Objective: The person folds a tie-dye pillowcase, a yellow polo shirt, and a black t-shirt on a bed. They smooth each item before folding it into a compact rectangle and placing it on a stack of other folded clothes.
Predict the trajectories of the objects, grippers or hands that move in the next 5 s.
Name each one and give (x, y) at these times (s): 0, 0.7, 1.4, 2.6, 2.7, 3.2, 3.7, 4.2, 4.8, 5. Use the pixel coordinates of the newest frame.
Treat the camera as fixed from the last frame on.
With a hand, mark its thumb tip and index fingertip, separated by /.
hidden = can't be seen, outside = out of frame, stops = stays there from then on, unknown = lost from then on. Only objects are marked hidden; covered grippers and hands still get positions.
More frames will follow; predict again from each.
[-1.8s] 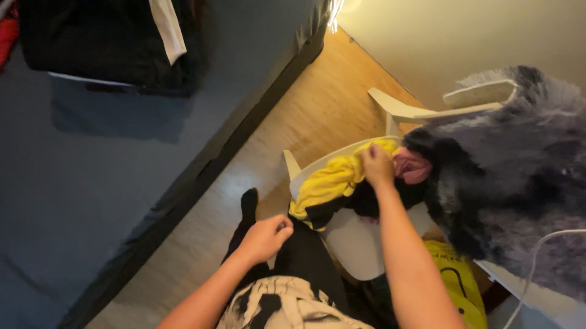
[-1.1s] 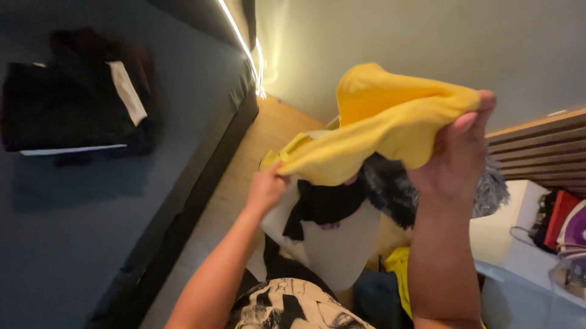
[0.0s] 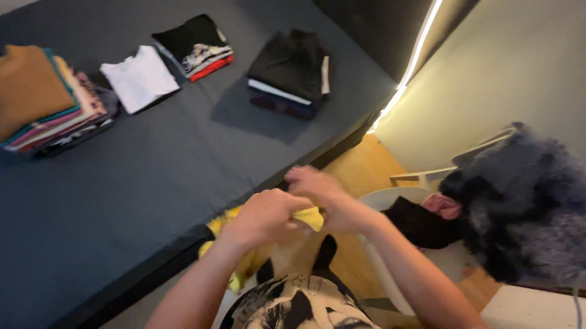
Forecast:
yellow polo shirt: (240, 254) (226, 187) (231, 122) (166, 174) (166, 172) (161, 167) (159, 169) (162, 168) (158, 163) (167, 161)
left hand: (300, 226)/(305, 217) (102, 174)/(106, 179) (93, 111)/(106, 98) (130, 209)/(131, 208) (133, 195)/(134, 193) (218, 92)/(203, 99) (208, 111)/(204, 112) (223, 114)/(214, 107) (212, 115)/(207, 112) (159, 154)/(151, 147)
right hand: (299, 228)/(290, 190) (350, 156)/(340, 148) (344, 32)/(335, 18) (248, 143)/(251, 143) (250, 133)/(253, 133) (240, 123)/(246, 120) (248, 125)/(253, 125) (250, 125)/(253, 123) (224, 99)/(234, 103) (212, 108)/(225, 106)

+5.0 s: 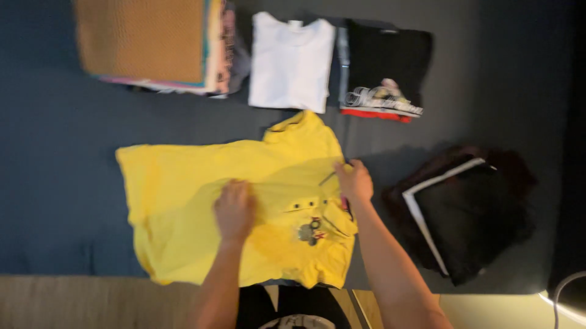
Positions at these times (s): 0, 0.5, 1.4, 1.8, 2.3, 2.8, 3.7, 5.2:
yellow polo shirt: (252, 201) (246, 210) (230, 242) (206, 172) (244, 209) (240, 215) (244, 208) (238, 206)
left hand: (250, 197)/(248, 184) (152, 201)/(131, 207) (108, 205)/(86, 186) outside (136, 260)/(137, 250) (149, 243)/(157, 220) (229, 225)/(234, 213) (259, 216)/(264, 213)
right hand: (338, 165)/(351, 164) (355, 167)/(364, 164) (371, 189)/(372, 173) (455, 206)/(469, 182) (364, 259)/(360, 246) (345, 246)/(349, 232) (345, 211)/(353, 198) (340, 221)/(346, 217)

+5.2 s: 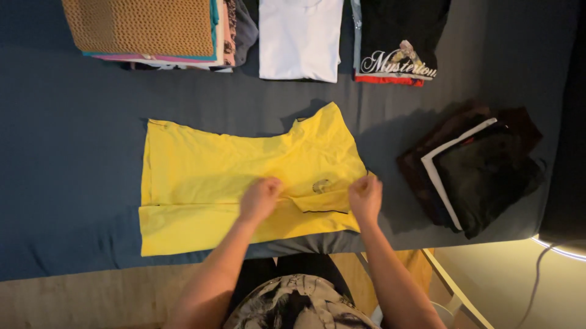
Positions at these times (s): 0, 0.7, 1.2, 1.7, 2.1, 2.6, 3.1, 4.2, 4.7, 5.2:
yellow polo shirt: (252, 183) (266, 179) (256, 179) (251, 205) (254, 215) (260, 208) (265, 207) (255, 162) stops
left hand: (276, 190)/(280, 187) (169, 129)/(166, 125) (164, 149)/(156, 142) (155, 199)/(146, 191) (154, 231)/(146, 224) (153, 216)/(143, 208) (160, 183)/(147, 195) (155, 132)/(129, 124) (256, 205)/(256, 197) (274, 207)/(288, 186)
right hand: (354, 188)/(361, 184) (355, 149)/(365, 143) (345, 133)/(349, 124) (361, 179)/(361, 171) (363, 205)/(358, 196) (370, 195)/(363, 193) (369, 162)/(373, 170) (372, 137)/(380, 139) (337, 179)/(352, 185) (352, 174)/(355, 161)

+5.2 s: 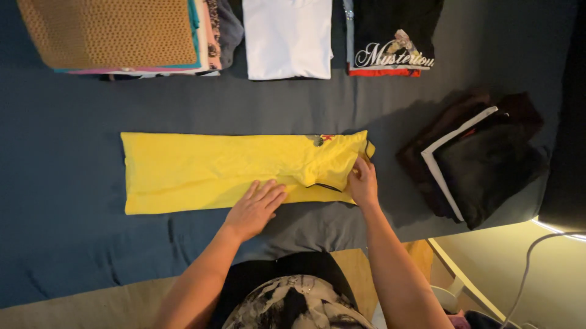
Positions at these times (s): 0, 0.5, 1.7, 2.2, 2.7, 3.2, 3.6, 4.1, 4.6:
yellow polo shirt: (249, 170) (247, 170) (254, 177) (257, 184) (257, 191) (250, 198) (252, 195) stops
left hand: (273, 215)/(286, 193) (296, 207)/(303, 186) (296, 209)/(310, 198) (247, 202)/(248, 204) (181, 229)/(183, 229) (147, 248)/(151, 253) (146, 244)/(145, 244) (154, 188)/(151, 200) (142, 154)/(138, 134)
right hand: (351, 174)/(353, 159) (351, 171)/(352, 167) (340, 231)/(346, 243) (348, 242)/(342, 246) (346, 246)/(347, 250) (344, 249)/(342, 252) (350, 238)/(351, 245) (333, 181)/(339, 189) (359, 146)/(365, 156)

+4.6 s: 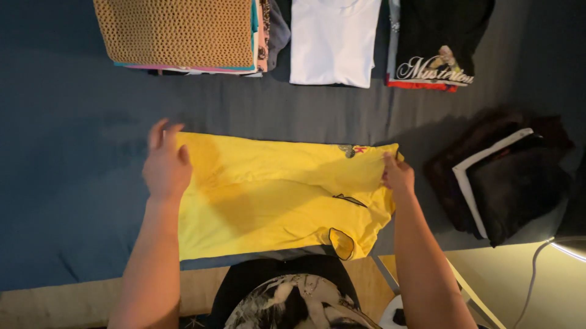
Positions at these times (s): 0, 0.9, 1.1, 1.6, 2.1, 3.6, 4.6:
yellow polo shirt: (282, 196) (281, 192) (279, 195) (277, 194) (276, 184) (278, 177) (280, 178)
left hand: (183, 149)/(181, 130) (212, 183)/(217, 174) (189, 194)/(192, 184) (198, 251)/(210, 233) (169, 215)/(171, 202) (161, 194)/(158, 204) (323, 205)/(336, 192)
right hand: (386, 155)/(389, 165) (333, 192)/(332, 183) (334, 201)/(336, 190) (340, 252)/(344, 230) (377, 221)/(380, 205) (381, 213)/(386, 213) (373, 173)/(375, 177)

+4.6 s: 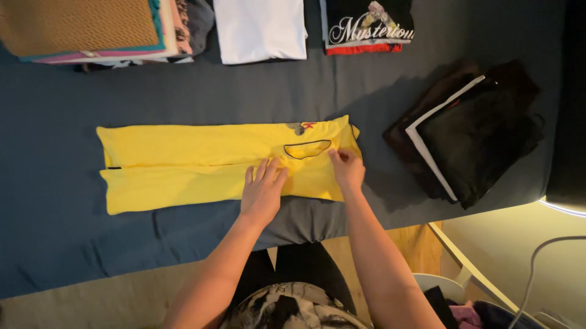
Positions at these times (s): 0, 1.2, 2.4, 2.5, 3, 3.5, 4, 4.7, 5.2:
yellow polo shirt: (231, 164) (226, 164) (230, 164) (227, 162) (252, 166) (272, 161) (271, 160) (272, 162) (258, 167)
left hand: (273, 186)/(287, 172) (113, 160)/(102, 161) (141, 172)/(116, 169) (141, 174)/(120, 163) (233, 217)/(235, 168) (212, 195)/(209, 176) (215, 178)/(201, 164) (202, 180)/(203, 172) (229, 212)/(234, 181)
right hand: (332, 150)/(338, 154) (252, 197)/(256, 171) (192, 195)/(190, 171) (194, 186)/(191, 167) (271, 165)/(254, 168) (270, 170)/(278, 156) (267, 163)/(285, 144) (245, 170)/(262, 148) (289, 156)/(268, 150)

